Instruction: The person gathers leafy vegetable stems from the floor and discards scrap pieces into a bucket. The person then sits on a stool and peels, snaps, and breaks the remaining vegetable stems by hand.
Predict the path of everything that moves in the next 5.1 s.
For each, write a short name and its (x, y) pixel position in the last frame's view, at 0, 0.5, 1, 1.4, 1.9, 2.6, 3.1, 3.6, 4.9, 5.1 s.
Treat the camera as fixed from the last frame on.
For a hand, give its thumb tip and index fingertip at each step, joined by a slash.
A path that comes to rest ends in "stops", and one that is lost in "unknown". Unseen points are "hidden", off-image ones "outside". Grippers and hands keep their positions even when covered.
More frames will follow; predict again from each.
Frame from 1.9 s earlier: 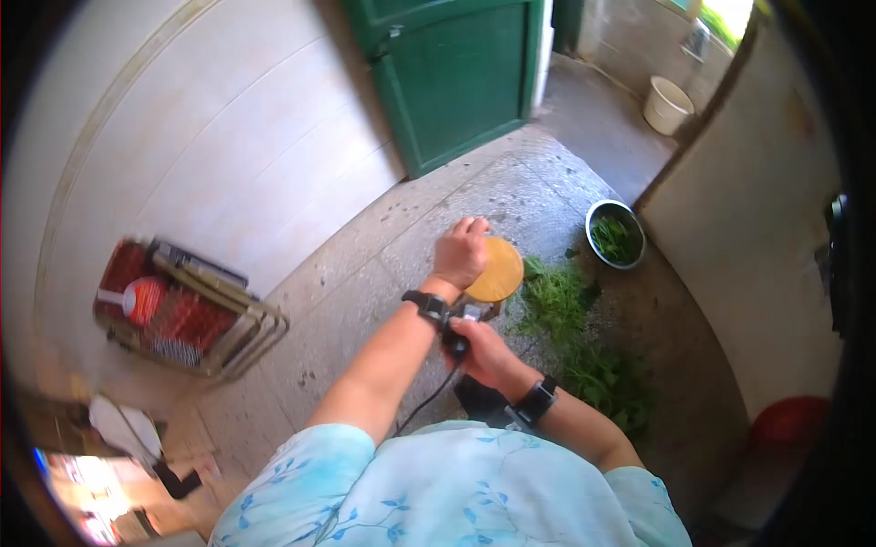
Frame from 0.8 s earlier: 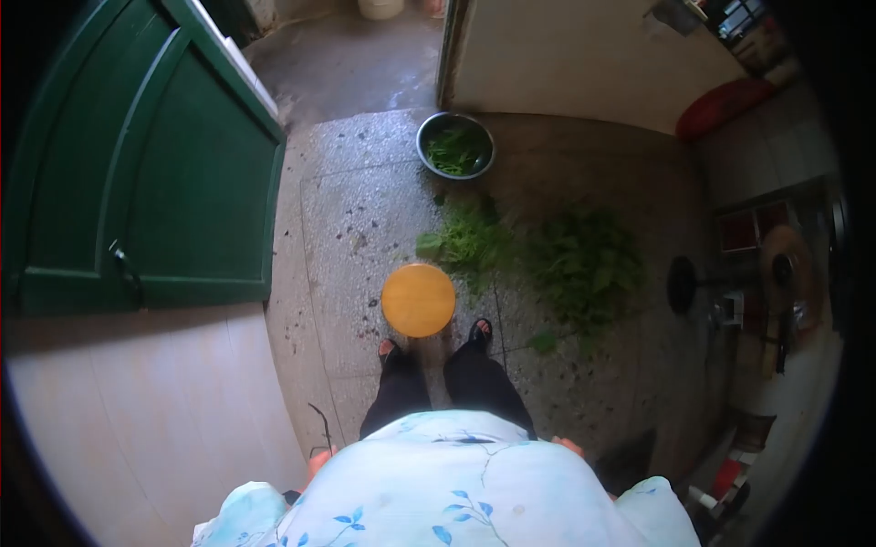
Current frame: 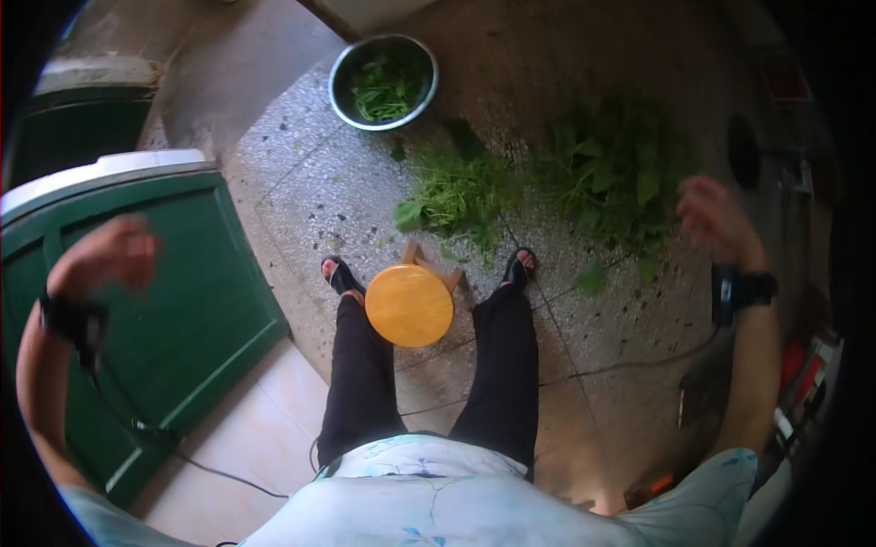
bunch of green vegetable scraps: (458, 196) (458, 196) (458, 196) (460, 180) (448, 175) (435, 181) (436, 189) (434, 171) (476, 194) (479, 196)
left hand: (157, 247)/(160, 251) (368, 230)/(365, 233) (383, 199)/(386, 212) (443, 178)/(437, 170) (447, 197)/(438, 179) (427, 205)/(418, 168) (434, 202)/(421, 195) (440, 190)/(437, 182) (469, 215)/(472, 194) (475, 214)/(475, 188)
right hand: (683, 198)/(678, 197) (517, 227)/(520, 238) (508, 222)/(504, 233) (476, 174)/(499, 181) (447, 181)/(443, 182) (442, 176)/(444, 154) (441, 211)/(446, 202) (443, 202)/(437, 185) (490, 196)/(480, 195) (504, 202)/(490, 192)

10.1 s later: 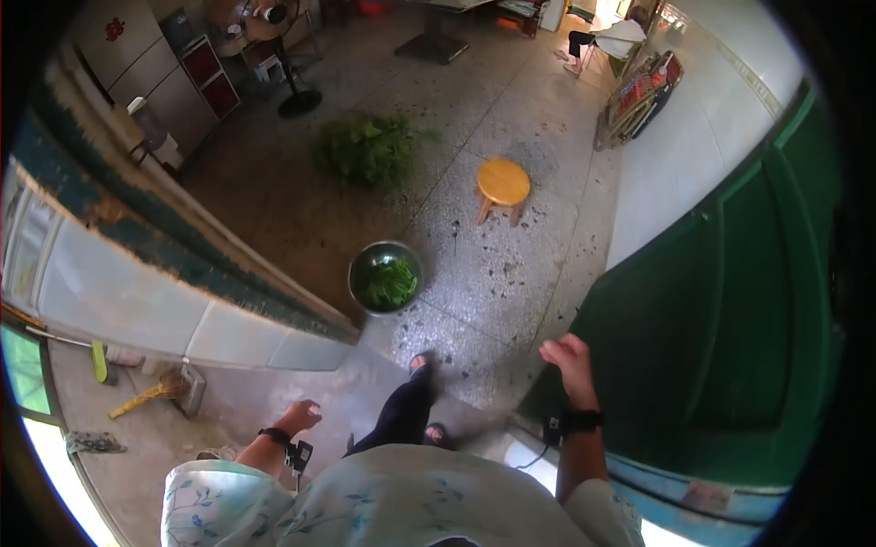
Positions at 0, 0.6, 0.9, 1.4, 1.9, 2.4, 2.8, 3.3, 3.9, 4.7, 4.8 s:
left hand: (320, 415)/(318, 406) (384, 289)/(383, 286) (373, 308)/(370, 306) (420, 260)/(414, 262) (435, 252)/(433, 258) (403, 230)/(402, 238) (457, 252)/(455, 260) (475, 232)/(478, 235) (443, 230)/(445, 233) (471, 257)/(473, 260) (476, 258)/(478, 261)
right hand: (548, 343)/(549, 347) (589, 305)/(587, 313) (598, 223)/(597, 231) (562, 134)/(561, 141) (489, 82)/(489, 87) (429, 73)/(430, 77) (444, 85)/(446, 89) (478, 117)/(481, 119) (493, 129)/(497, 132) (517, 117)/(521, 121) (526, 118)/(527, 121)

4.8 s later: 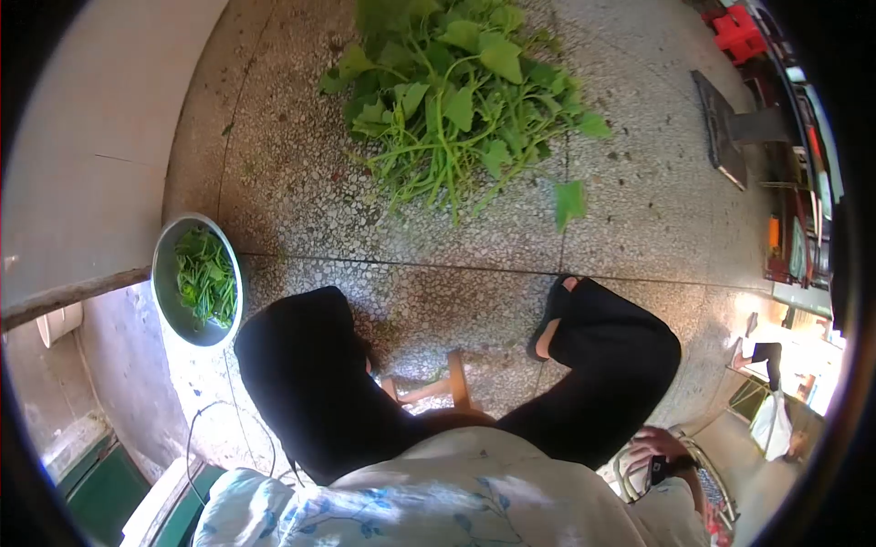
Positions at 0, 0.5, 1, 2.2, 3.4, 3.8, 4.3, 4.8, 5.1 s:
long leafy vine stem: hidden hidden hidden (481, 141) (516, 158) (487, 125) (491, 153) (532, 169) (573, 179)
stalk with a broad green leaf: hidden hidden hidden hidden (650, 141) (601, 168) (559, 233) (506, 304) (468, 347)
left hand: (317, 408)/(319, 410) (275, 387)/(279, 385) unknown
right hand: (641, 436)/(636, 428) (695, 524)/(721, 482) unknown

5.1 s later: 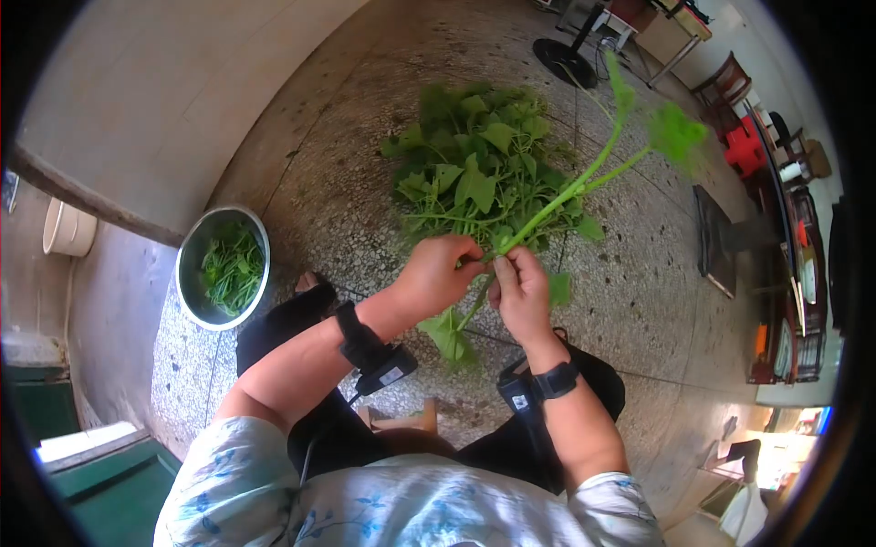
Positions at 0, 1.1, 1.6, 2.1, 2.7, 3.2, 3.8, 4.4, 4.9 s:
long leafy vine stem: (537, 222) (562, 255) (582, 279) (536, 254) (525, 261) (524, 342) (529, 294) (532, 246) (533, 251)
stalk with a broad green leaf: (452, 330) (470, 220) (393, 186) (435, 310) (403, 255) hidden hidden (329, 212) (503, 260)
left hand: (479, 266)/(478, 255) (385, 161)/(391, 159) (319, 138)/(321, 135) (489, 267)/(494, 260) (481, 267)/(487, 258) (488, 283)/(482, 272) (346, 182)/(348, 164) (321, 164)/(322, 160) (487, 262)/(499, 253)
right hand: (499, 258)/(493, 261) (541, 259)/(545, 267) (571, 273)/(572, 278) (516, 266)/(508, 267) (506, 267)/(499, 267) (514, 253)/(510, 266) (473, 254)/(471, 250) (530, 236)/(525, 235) (516, 264)/(509, 265)

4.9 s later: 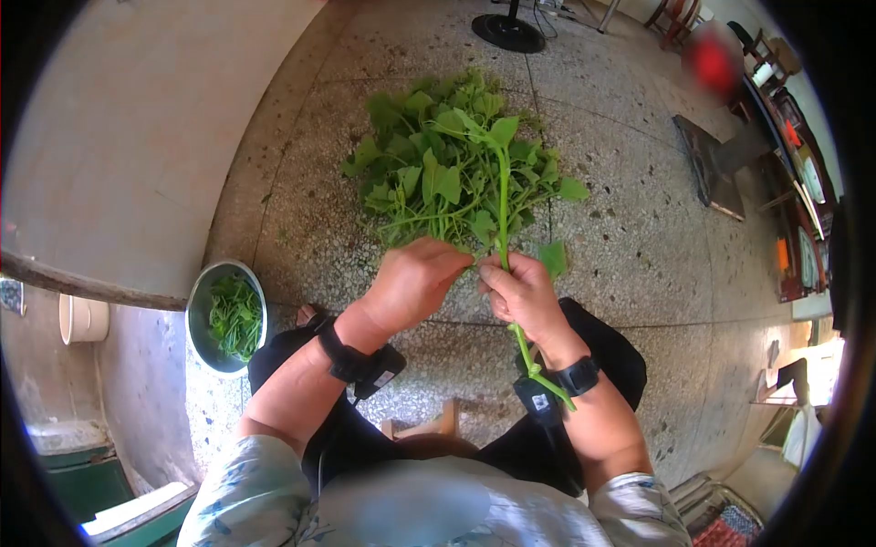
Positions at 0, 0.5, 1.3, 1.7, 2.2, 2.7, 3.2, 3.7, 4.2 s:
long leafy vine stem: (504, 249) (492, 252) (528, 308) (509, 313) (448, 335) (469, 318) (432, 321) (434, 328) (429, 334)
stalk with a broad green leaf: (474, 267) (457, 291) (393, 307) (332, 345) (417, 380) (426, 350) (412, 365) (406, 378) (417, 391)
left hand: (457, 272)/(467, 260) (457, 277)/(461, 263) (286, 273)/(300, 269) (324, 305)/(329, 298) (403, 334)/(406, 308) (368, 363)/(366, 350) (404, 354)/(402, 348) (377, 332)/(380, 335) (409, 363)/(406, 354)
right hand: (488, 267)/(481, 269) (476, 271)/(472, 273) (511, 317)/(509, 319) (489, 336)/(486, 328) (435, 364)/(426, 352) (440, 330)/(441, 329) (415, 351)/(417, 352) (418, 354)/(427, 357) (420, 362)/(418, 363)

